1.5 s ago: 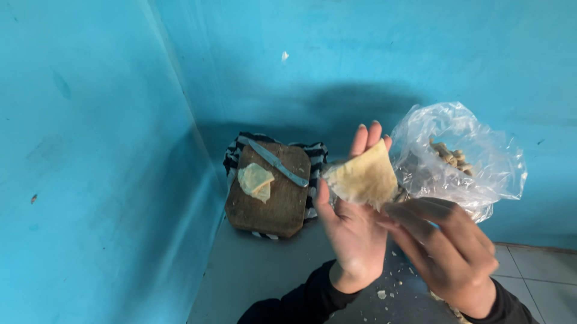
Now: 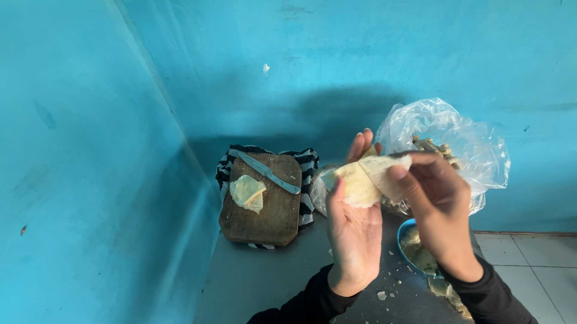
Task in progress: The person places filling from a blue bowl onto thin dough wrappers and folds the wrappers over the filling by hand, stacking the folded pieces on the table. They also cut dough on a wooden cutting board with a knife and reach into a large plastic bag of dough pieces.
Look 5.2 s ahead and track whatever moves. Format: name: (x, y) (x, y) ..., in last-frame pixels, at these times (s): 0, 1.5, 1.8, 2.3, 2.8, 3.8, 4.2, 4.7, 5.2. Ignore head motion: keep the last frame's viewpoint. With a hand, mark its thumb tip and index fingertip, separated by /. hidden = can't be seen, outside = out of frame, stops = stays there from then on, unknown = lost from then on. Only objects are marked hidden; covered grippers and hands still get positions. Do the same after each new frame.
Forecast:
thin yellow dough wrapper stack: (355, 184) (313, 199) (317, 200) (317, 200) (318, 197) (373, 198) (383, 174) (392, 163) (398, 169)
thin dough wrapper: (388, 173) (370, 270) (365, 267) (367, 270) (369, 271) hidden hidden (354, 259) (354, 259)
left hand: (337, 175)/(361, 137) (275, 194)/(301, 157) (276, 193)/(304, 157) (275, 194)/(303, 159) (275, 199)/(309, 166) (336, 189)/(384, 167) (377, 190)/(391, 162) (390, 192)/(400, 179) (396, 205)/(397, 164)
right hand: (399, 173)/(398, 162) (375, 265)/(372, 257) (376, 249)/(373, 236) (369, 306)/(356, 282) (368, 317)/(357, 293) (376, 232)/(382, 217) (401, 201)/(402, 192) (400, 215)/(410, 181) (411, 201)/(416, 189)

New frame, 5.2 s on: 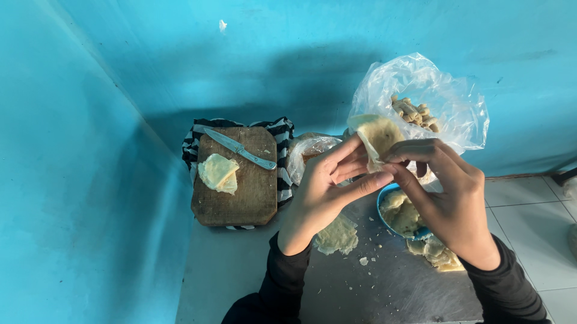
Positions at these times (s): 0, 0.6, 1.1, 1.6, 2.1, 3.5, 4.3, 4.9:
thin yellow dough wrapper stack: (378, 138) (375, 146) (368, 145) (372, 165) (364, 162) (338, 146) (340, 147) (343, 147)
thin dough wrapper: hidden hidden hidden (399, 139) (408, 124) (332, 238) stops
left hand: (377, 176)/(376, 131) (370, 181)/(378, 147) (364, 176)/(373, 153) (356, 177)/(360, 152) (338, 178)/(344, 152) (309, 173)/(313, 136) (311, 173)/(313, 137) (315, 172)/(317, 139)
right hand: (392, 169)/(397, 158) (390, 164)/(387, 150) (379, 169)/(381, 156) (426, 127)/(416, 119) (440, 111)/(428, 106) (354, 255)/(350, 248) (331, 267)/(331, 247) (343, 261)/(338, 249)

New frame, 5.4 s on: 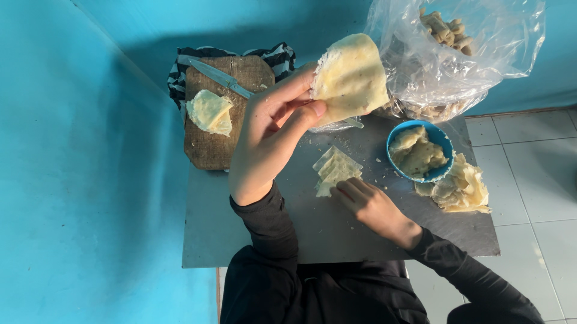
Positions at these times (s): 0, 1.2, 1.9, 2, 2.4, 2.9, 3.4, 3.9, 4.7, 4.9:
thin yellow dough wrapper stack: (351, 78) (372, 83) (393, 87) (397, 89) (406, 85) (399, 73) (391, 76) (380, 91) (356, 83) (348, 84)
thin dough wrapper: hidden hidden hidden hidden hidden hidden hidden (404, 88) (374, 109) (369, 108)
left hand: (318, 110)/(323, 67) (336, 108)/(341, 70) (357, 109)/(367, 78) (361, 109)/(373, 80) (369, 102)/(383, 77) (369, 93)/(381, 64) (388, 98)/(393, 76) (371, 97)/(378, 80) (359, 73)/(361, 66) (351, 76)/(350, 70)
right hand: (349, 206)/(334, 187) (371, 204)/(358, 183) (408, 163)/(412, 159) (392, 154)/(394, 149) (391, 123)/(392, 114) (392, 113)/(397, 102) (396, 100)/(407, 73) (421, 73)/(420, 65) (390, 112)/(376, 84) (372, 110)/(367, 89)

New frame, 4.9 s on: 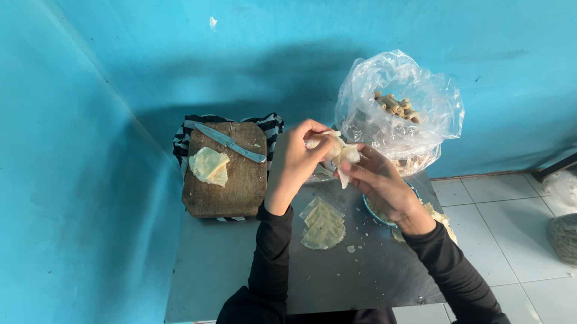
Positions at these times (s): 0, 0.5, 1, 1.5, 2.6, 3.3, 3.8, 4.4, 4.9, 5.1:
thin yellow dough wrapper stack: (328, 144) (335, 145) (329, 137) (327, 133) (313, 132) (318, 133) (318, 134) (368, 159) (360, 232) (341, 243)
thin dough wrapper: (347, 164) (357, 156) (361, 151) (366, 149) (323, 238) (322, 238) (323, 241) (322, 238) (322, 238) hidden
left hand: (330, 138)/(329, 134) (346, 140)/(335, 139) (330, 125)/(322, 127) (322, 121)/(315, 122) (309, 120)/(303, 120) (317, 122)/(311, 123) (316, 123)/(313, 122) (359, 149)/(359, 147) (366, 219)/(371, 187) (341, 236)/(333, 226)
right hand: (349, 166)/(345, 149) (360, 151)/(355, 152) (375, 144)/(364, 142) (382, 142)/(372, 138) (342, 231)/(327, 218) (340, 267)/(325, 247) (322, 271)/(323, 252) (379, 169)/(375, 160) (364, 224)/(355, 211) (342, 232)/(333, 220)

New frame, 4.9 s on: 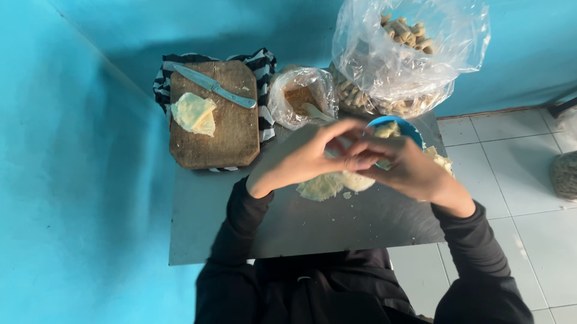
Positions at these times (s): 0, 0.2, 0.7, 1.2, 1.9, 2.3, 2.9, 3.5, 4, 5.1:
thin yellow dough wrapper stack: (357, 179) (339, 188) (321, 182) (319, 184) (318, 186) (324, 185) stops
left hand: (364, 167)/(371, 132) (339, 182)/(332, 172) (321, 191)/(310, 169) (318, 194)/(306, 173) (317, 197)/(305, 181) (314, 199)/(313, 194) (307, 205)/(310, 199) (306, 204)/(309, 198) (304, 202)/(307, 196) (306, 197)/(308, 193)
right hand: (362, 171)/(353, 157) (340, 178)/(332, 166) (328, 186)/(330, 168) (325, 190)/(326, 175) (326, 193)/(327, 186) (339, 203)/(327, 188) (383, 168)/(396, 147) (375, 162)/(378, 157) (365, 182)/(393, 154) (381, 181)/(387, 157)

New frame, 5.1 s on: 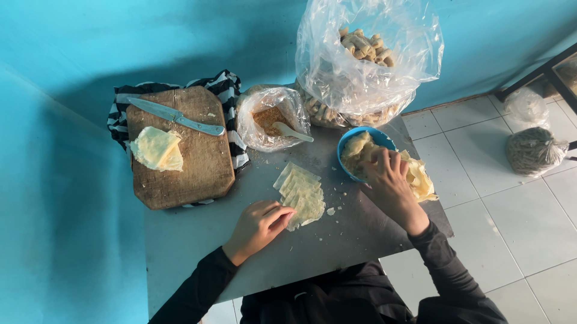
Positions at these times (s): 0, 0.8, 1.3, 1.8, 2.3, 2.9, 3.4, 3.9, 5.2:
left hand: (290, 216)/(292, 211) (299, 223)/(302, 212) (300, 225)/(303, 214) (300, 227)/(303, 211) (300, 232)/(302, 216) (298, 229)/(301, 212) (299, 230)/(301, 213) (299, 228)/(301, 211) (300, 218)/(302, 199)
right hand: (361, 187)/(363, 163) (330, 213)/(304, 196) (340, 203)/(315, 187) (324, 203)/(300, 191) (334, 204)/(309, 189) (360, 188)/(364, 161) (361, 183)/(357, 173) (361, 182)/(363, 168) (342, 190)/(328, 170)

